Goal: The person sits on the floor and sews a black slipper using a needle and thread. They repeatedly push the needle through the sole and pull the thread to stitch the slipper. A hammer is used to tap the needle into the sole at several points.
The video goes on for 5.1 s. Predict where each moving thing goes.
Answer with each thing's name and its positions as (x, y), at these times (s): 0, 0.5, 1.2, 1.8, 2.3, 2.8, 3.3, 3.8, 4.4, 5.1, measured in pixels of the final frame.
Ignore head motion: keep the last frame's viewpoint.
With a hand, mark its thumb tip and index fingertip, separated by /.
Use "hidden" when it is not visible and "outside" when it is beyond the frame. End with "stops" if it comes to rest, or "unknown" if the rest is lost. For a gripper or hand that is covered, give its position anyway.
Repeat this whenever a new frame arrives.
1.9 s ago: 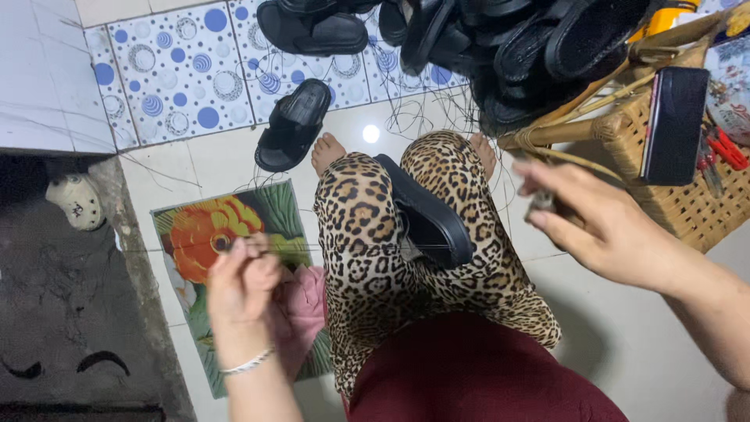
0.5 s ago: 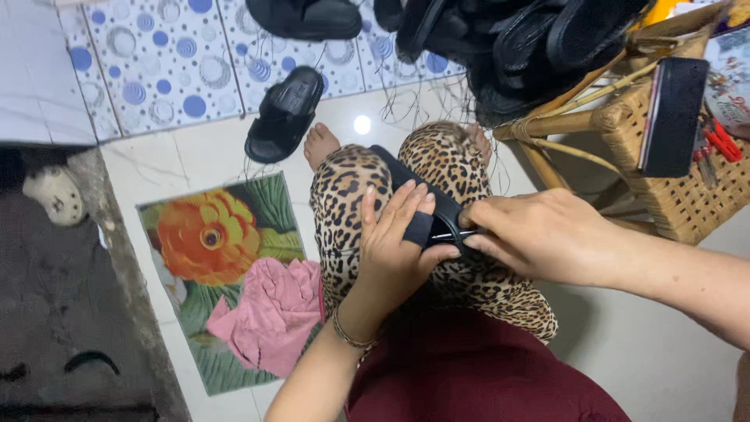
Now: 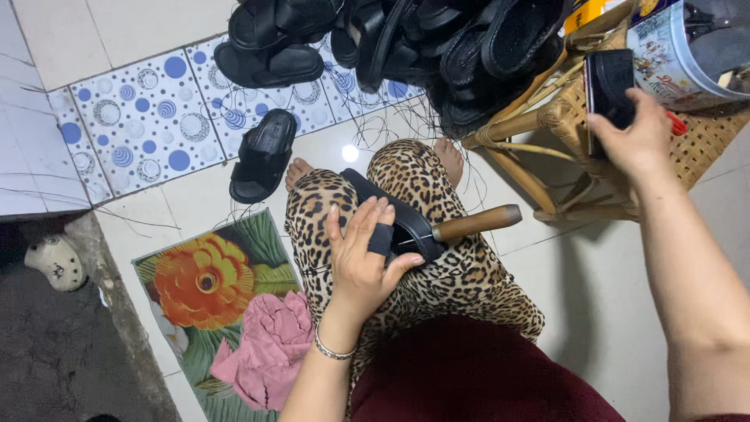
wooden-handled stitching awl: (471, 224) (471, 224) (471, 224) (471, 224) (471, 224) (471, 224) (471, 224) (471, 224) (471, 224) (441, 230)
black sewing thread: hidden hidden hidden hidden hidden hidden hidden hidden (405, 279) (400, 261)
left hand: (425, 261)/(392, 215) (424, 261)/(391, 216) (411, 262)/(388, 249) (403, 254)/(393, 251) (404, 254)/(396, 253) (401, 254)/(394, 254) (402, 254)/(396, 257) (401, 257)/(396, 258) (390, 308)/(399, 299) (407, 279)/(394, 286)
right hand: (592, 121)/(628, 97) (590, 117)/(630, 86) (447, 229)/(447, 177) (440, 235)/(449, 199) (433, 245)/(451, 222) (580, 127)/(651, 89) (585, 140)/(663, 96) (587, 140)/(658, 98) (555, 141)/(568, 103) (435, 237)/(434, 234)

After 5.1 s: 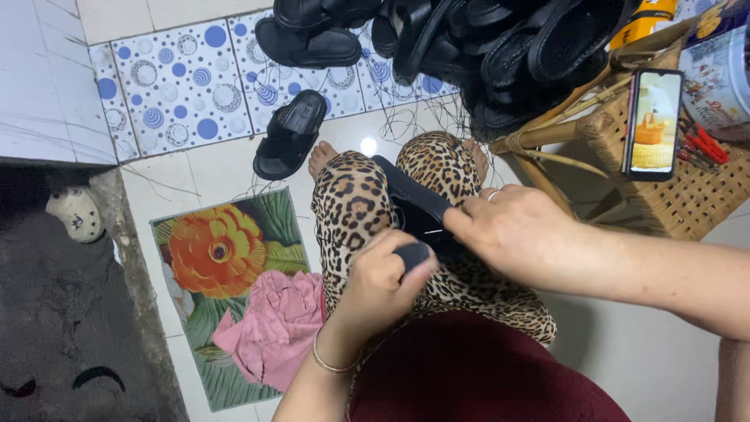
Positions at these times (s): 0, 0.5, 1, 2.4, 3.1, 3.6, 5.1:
wooden-handled stitching awl: (475, 226) (474, 234) (553, 212) (514, 230) hidden hidden (495, 244)
black sewing thread: (431, 251) (426, 242) (469, 232) (467, 233) (427, 248) (357, 249) (439, 240)
left hand: (436, 269)/(421, 274) (433, 256)/(426, 230) (411, 232)/(407, 200) (429, 237)/(421, 208) (418, 260)/(419, 249) (289, 235)/(287, 234) (444, 261)/(446, 256)
right hand: (467, 232)/(465, 230) (483, 244)/(465, 233) (534, 244)/(503, 211) (479, 242)/(484, 254) (439, 255)/(436, 253) (746, 83)/(744, 78) (452, 240)/(442, 244)

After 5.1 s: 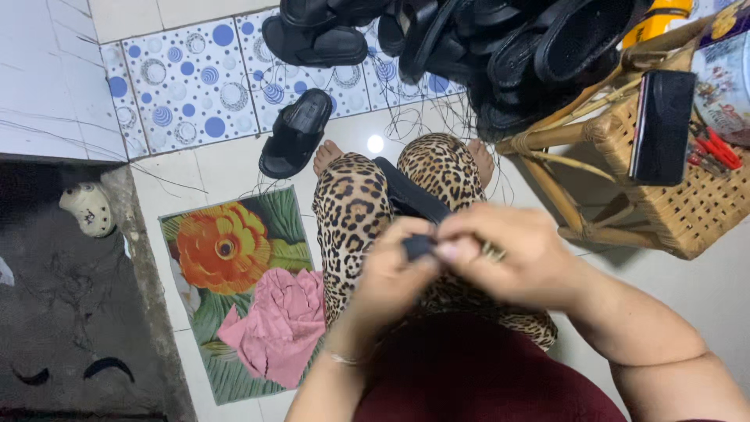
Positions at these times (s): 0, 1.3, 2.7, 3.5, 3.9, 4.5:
black slipper: (415, 199) (415, 199) (413, 206) (422, 212) stops
black sewing thread: (434, 244) (375, 271) hidden (435, 270) (443, 271) (432, 270)
left hand: (439, 264)/(442, 260) (340, 261)/(321, 251) (462, 286)/(432, 219) (454, 297)/(442, 308) (423, 297)/(431, 295) (449, 273)/(439, 245)
right hand: (444, 245)/(435, 249) (508, 278)/(478, 235) (491, 272)/(486, 260) (479, 273)/(486, 269) (477, 276)/(471, 256) (558, 282)/(484, 268)

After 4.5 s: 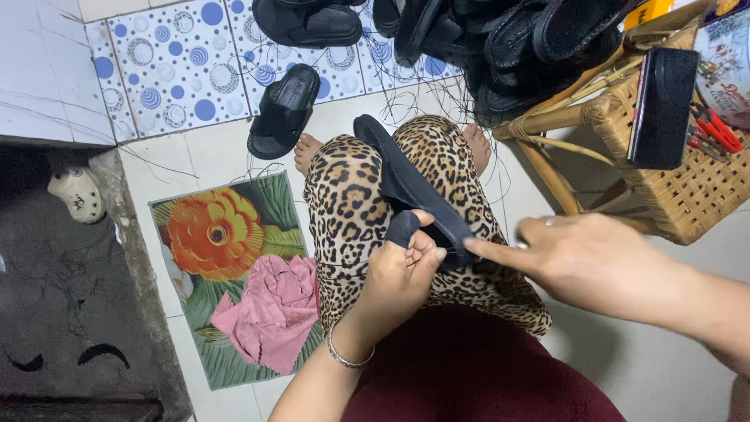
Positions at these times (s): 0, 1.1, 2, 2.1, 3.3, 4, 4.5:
wooden-handled stitching awl: hidden hidden (515, 244) (519, 246) (515, 220) (481, 243) (485, 244)
black sewing thread: (422, 253) (422, 267) (470, 261) (467, 246) (440, 247) hidden hidden
left hand: (440, 256)/(430, 227) (415, 288)/(402, 254) (469, 339)/(479, 327) (439, 307)/(444, 255) (416, 272)/(416, 272) (442, 276)/(406, 222) (452, 265)/(414, 212)
right hand: (550, 266)/(475, 251) (453, 283)/(438, 268) (487, 261)/(475, 245) (487, 260)/(496, 266) (473, 229)/(471, 203) (494, 263)/(458, 239) (537, 246)/(463, 237)

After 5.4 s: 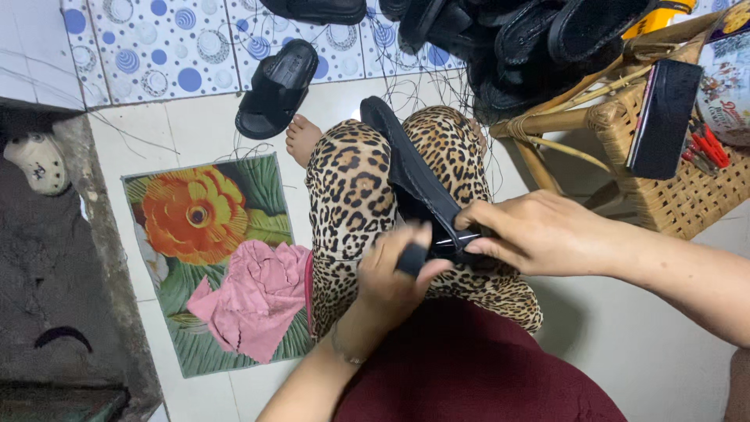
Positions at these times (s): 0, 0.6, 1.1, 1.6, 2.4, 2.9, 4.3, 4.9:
wooden-handled stitching awl: (475, 237) (472, 233) (472, 236) (502, 240) (551, 247) (541, 251) (714, 153) (529, 264)
black sewing thread: hidden hidden (432, 247) (421, 249) (477, 245) (488, 249) (555, 243) (357, 237)
left hand: (451, 272)/(428, 233) (445, 276)/(431, 281) (428, 263)/(430, 257) (444, 251)/(438, 220) (423, 230)/(418, 208) (428, 224)/(432, 201) (404, 308)/(370, 322) (207, 234)/(240, 224)
right hand: (473, 250)/(474, 230) (470, 255)/(468, 229) (473, 253)/(464, 232) (544, 248)/(471, 237) (515, 267)/(509, 259) (499, 252)/(501, 267) (694, 131)/(702, 142) (489, 271)/(500, 285)

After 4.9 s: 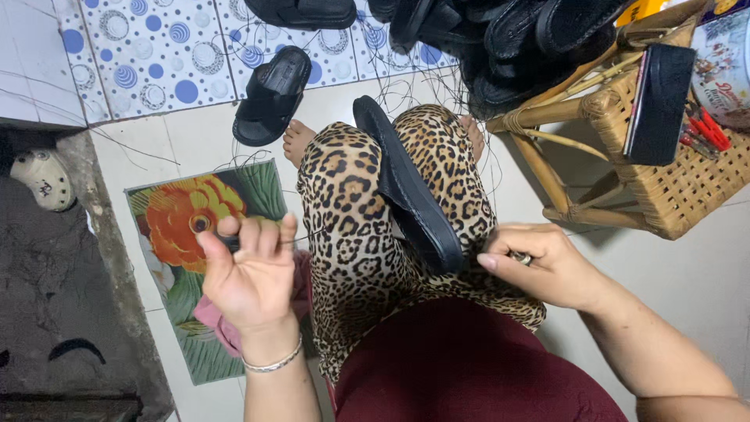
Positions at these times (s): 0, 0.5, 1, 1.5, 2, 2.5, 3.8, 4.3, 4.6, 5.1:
black slipper: (412, 190) (412, 190) (412, 190) (412, 190) (404, 184) (399, 174) (434, 154) (431, 158) (427, 156) (437, 156)
wooden-handled stitching awl: (519, 257) (512, 234) (503, 208) (477, 248) (474, 250) hidden (515, 217) (526, 207) (516, 206) (500, 218)
black sewing thread: (346, 238) (355, 249) (385, 259) (365, 264) hidden hidden hidden hidden hidden hidden
left hand: (199, 241)/(230, 230) (246, 205)/(279, 214) (328, 275)/(334, 273) (309, 242)/(258, 225) (455, 275)/(414, 214) (457, 276)/(410, 211) (347, 399)/(344, 416) unknown
right hand: (480, 266)/(492, 280) (457, 217)/(464, 248) (488, 235)/(480, 162) (491, 265)/(454, 245) (530, 258)/(457, 242) (449, 252)/(437, 236) (511, 239)/(498, 208) (516, 221)/(500, 200) (510, 217)/(495, 198) (496, 229)/(482, 206)

